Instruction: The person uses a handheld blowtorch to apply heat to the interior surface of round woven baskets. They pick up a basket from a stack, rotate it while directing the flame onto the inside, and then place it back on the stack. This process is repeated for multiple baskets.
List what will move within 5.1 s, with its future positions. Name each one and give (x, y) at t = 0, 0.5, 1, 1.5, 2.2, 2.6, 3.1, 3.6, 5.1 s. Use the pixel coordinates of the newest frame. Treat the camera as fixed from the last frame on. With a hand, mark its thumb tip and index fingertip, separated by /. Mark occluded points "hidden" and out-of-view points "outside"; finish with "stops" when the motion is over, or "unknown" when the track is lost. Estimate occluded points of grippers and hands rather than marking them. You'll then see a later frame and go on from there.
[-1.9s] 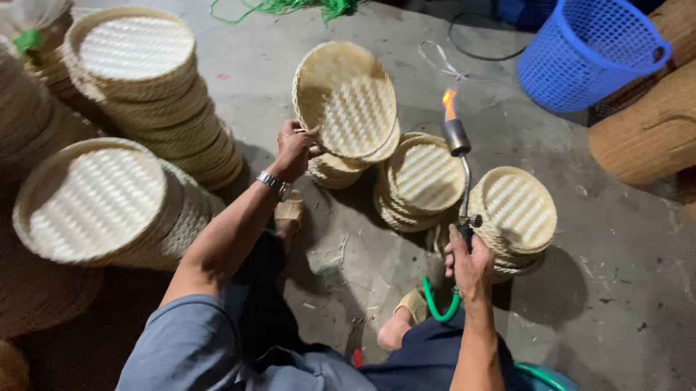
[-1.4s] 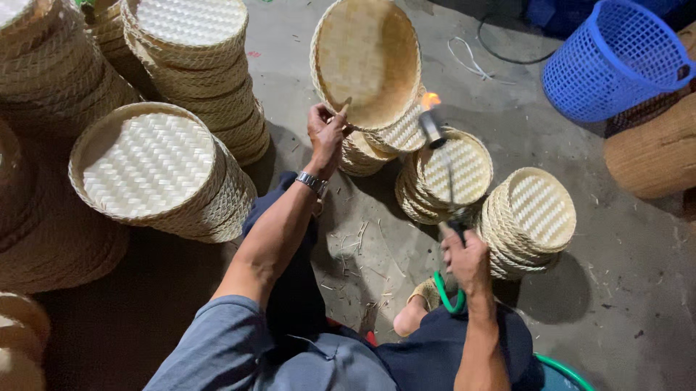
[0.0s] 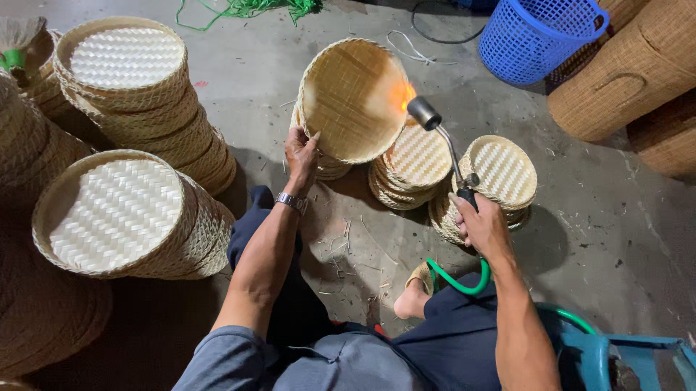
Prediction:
blowtorch with green hose: (452, 157) (451, 144) (424, 144) (412, 172) (406, 161) (461, 185) (489, 157) (475, 169) (417, 200)
round woven basket: (355, 101) (363, 116) (369, 127) (368, 122) (360, 151) (360, 130) (400, 179) (394, 233) (324, 114)
left hand: (317, 133)/(311, 128) (322, 138)/(318, 132) (329, 144)/(324, 136) (327, 144)/(324, 139) (319, 147)/(318, 144) (322, 161)/(322, 158) (357, 215)/(351, 207) (338, 199)/(344, 192) (276, 145)/(275, 142)
right hand: (454, 199)/(457, 212) (454, 186)/(457, 200) (430, 186)/(432, 203) (415, 214)/(417, 225) (413, 204)/(417, 218) (438, 230)/(440, 233) (445, 211)/(456, 211) (455, 222)/(461, 223) (430, 238)/(438, 247)

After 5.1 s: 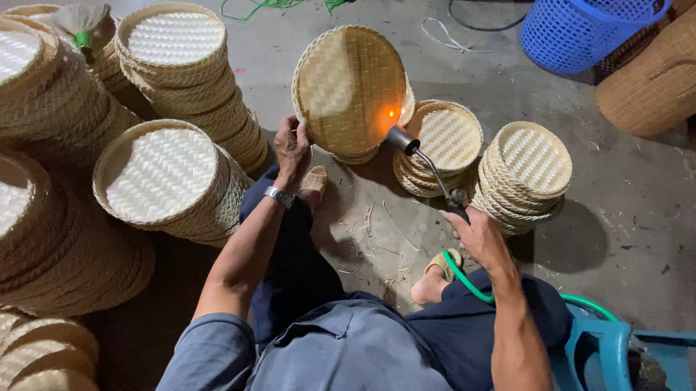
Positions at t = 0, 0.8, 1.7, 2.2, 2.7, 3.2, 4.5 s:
blowtorch with green hose: (437, 178) (452, 170) (465, 165) (489, 171) (446, 177) (457, 167) (425, 189)
round woven basket: (350, 91) (357, 112) (358, 175) (361, 178) (380, 154) (367, 137) (335, 88)
left hand: (303, 120)/(302, 117) (304, 125)/(302, 118) (346, 173)/(350, 150) (357, 175)/(357, 166) (346, 140)/(352, 141) (319, 131)/(328, 130) (285, 118)/(295, 107)
right hand: (448, 215)/(456, 226) (460, 207)/(467, 222) (476, 216)/(475, 231) (487, 220)/(489, 236) (450, 219)/(454, 240) (457, 208)/(459, 228) (446, 229)/(446, 239)

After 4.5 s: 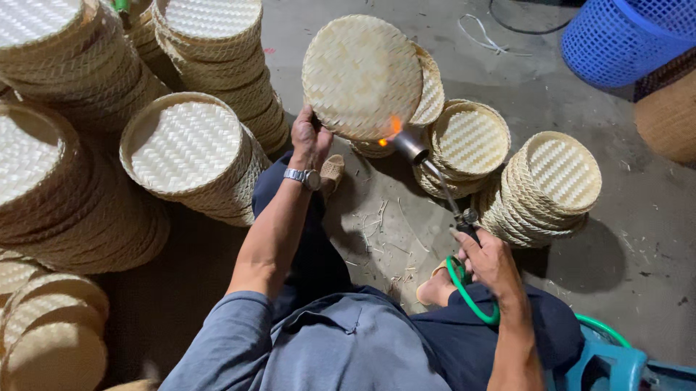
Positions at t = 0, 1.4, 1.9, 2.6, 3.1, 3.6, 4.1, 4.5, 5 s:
blowtorch with green hose: (444, 190) (480, 166) (439, 178) (466, 150) (486, 161) (473, 157) (547, 143) (552, 131) (535, 121)
round woven basket: (362, 77) (372, 107) (395, 113) (390, 112) (250, 66) (180, 136) (169, 144) stops
round woven basket: (428, 89) (428, 89) (428, 89) (428, 89) (428, 89) (428, 89) (428, 89) (428, 89) (406, 81)
left hand: (308, 103)/(319, 93) (328, 79)/(338, 86) (354, 99)/(363, 100) (352, 99)/(361, 100) (260, 123)/(256, 109) (208, 177)/(212, 166) (246, 157)/(237, 133) (385, 111)/(371, 105) (383, 110)/(375, 113)
right hand: (460, 233)/(458, 243) (486, 213)/(487, 236) (457, 220)/(460, 239) (467, 198)/(467, 214) (482, 206)/(482, 221) (475, 200)/(477, 219) (529, 188)/(525, 197) (523, 170)/(521, 181) (513, 160)/(509, 172)

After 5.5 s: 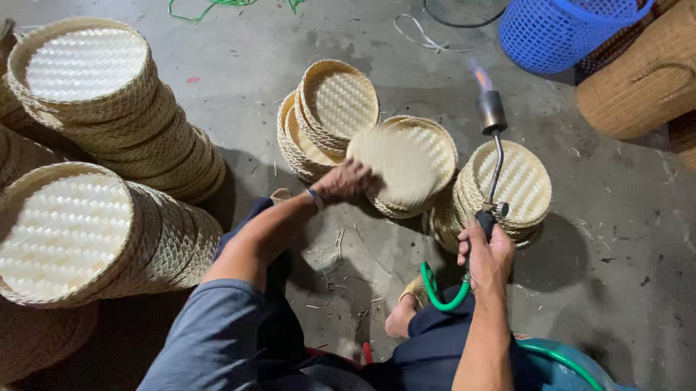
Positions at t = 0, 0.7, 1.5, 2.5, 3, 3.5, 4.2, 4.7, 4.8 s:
blowtorch with green hose: (496, 174) (438, 227) (399, 223) (433, 204) (437, 204) (430, 204) (384, 216) (398, 231) (377, 218)
round woven basket: (394, 167) (316, 121) (305, 106) (326, 140) (331, 160) (333, 172) (337, 173) (335, 150) (339, 151)
left hand: (364, 184)/(375, 175) (280, 161)/(278, 160) (265, 163)/(266, 150) (274, 172)/(276, 166) (280, 179)/(272, 177) (283, 184)/(277, 179) (288, 182)/(285, 177) (285, 179)/(284, 174) (289, 181)/(288, 178)
right hand: (470, 220)/(467, 229) (436, 278)/(435, 290) (405, 275)/(414, 286) (438, 255)/(443, 270) (445, 252)/(450, 269) (432, 249)/(437, 266) (397, 265)/(408, 278) (393, 279)/(400, 290) (375, 276)/(382, 284)

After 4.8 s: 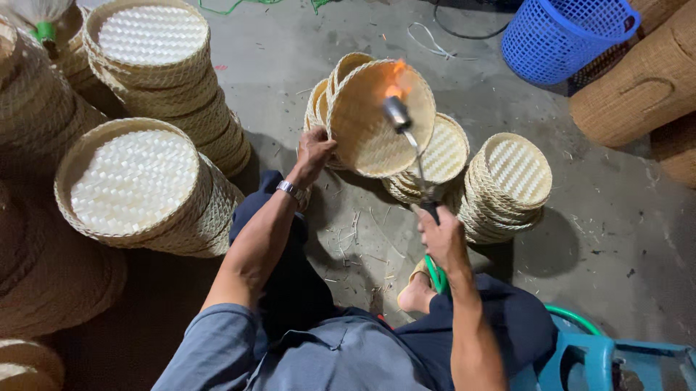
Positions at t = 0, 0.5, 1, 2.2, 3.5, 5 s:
blowtorch with green hose: (420, 165) (485, 174) (489, 180) (392, 195) (405, 214) (441, 195)
round woven basket: (381, 118) (390, 153) (403, 212) (365, 162) (343, 123) (356, 132)
left hand: (333, 144)/(333, 141) (357, 204)/(359, 192) (344, 206)/(332, 179) (328, 180)/(327, 165) (313, 166)/(304, 152) (308, 147)/(306, 136)
right hand: (416, 212)/(420, 222) (447, 214)/(449, 223) (453, 231)/(462, 233) (407, 243)/(416, 229) (415, 253)/(423, 256) (441, 234)/(440, 250)

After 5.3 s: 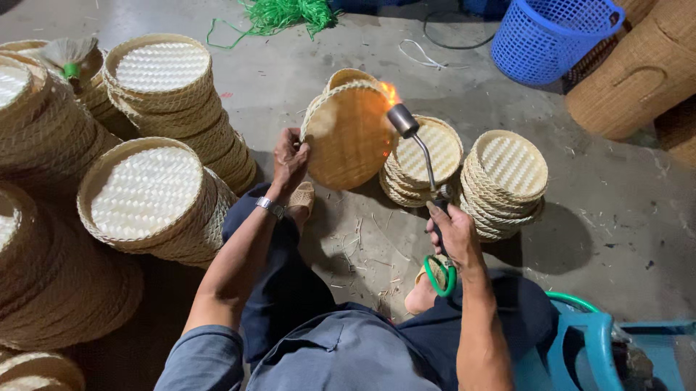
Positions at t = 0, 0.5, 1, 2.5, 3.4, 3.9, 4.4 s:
blowtorch with green hose: (428, 166) (441, 179) (438, 193) (449, 174) (420, 163) (414, 165) (397, 190)
round woven basket: (349, 136) (346, 131) (326, 132) (327, 130) (339, 136) (340, 143) (328, 129)
left hand: (305, 143)/(301, 136) (316, 113)/(314, 102) (325, 103)/(342, 89) (263, 123)/(274, 122) (295, 137)/(303, 137) (298, 142)/(306, 140) (284, 137)/(292, 131)
right hand: (431, 208)/(431, 222) (451, 224)/(446, 230) (454, 236)/(452, 253) (468, 212)/(466, 228) (432, 196)/(437, 216) (428, 196)/(434, 213) (420, 228)/(424, 243)

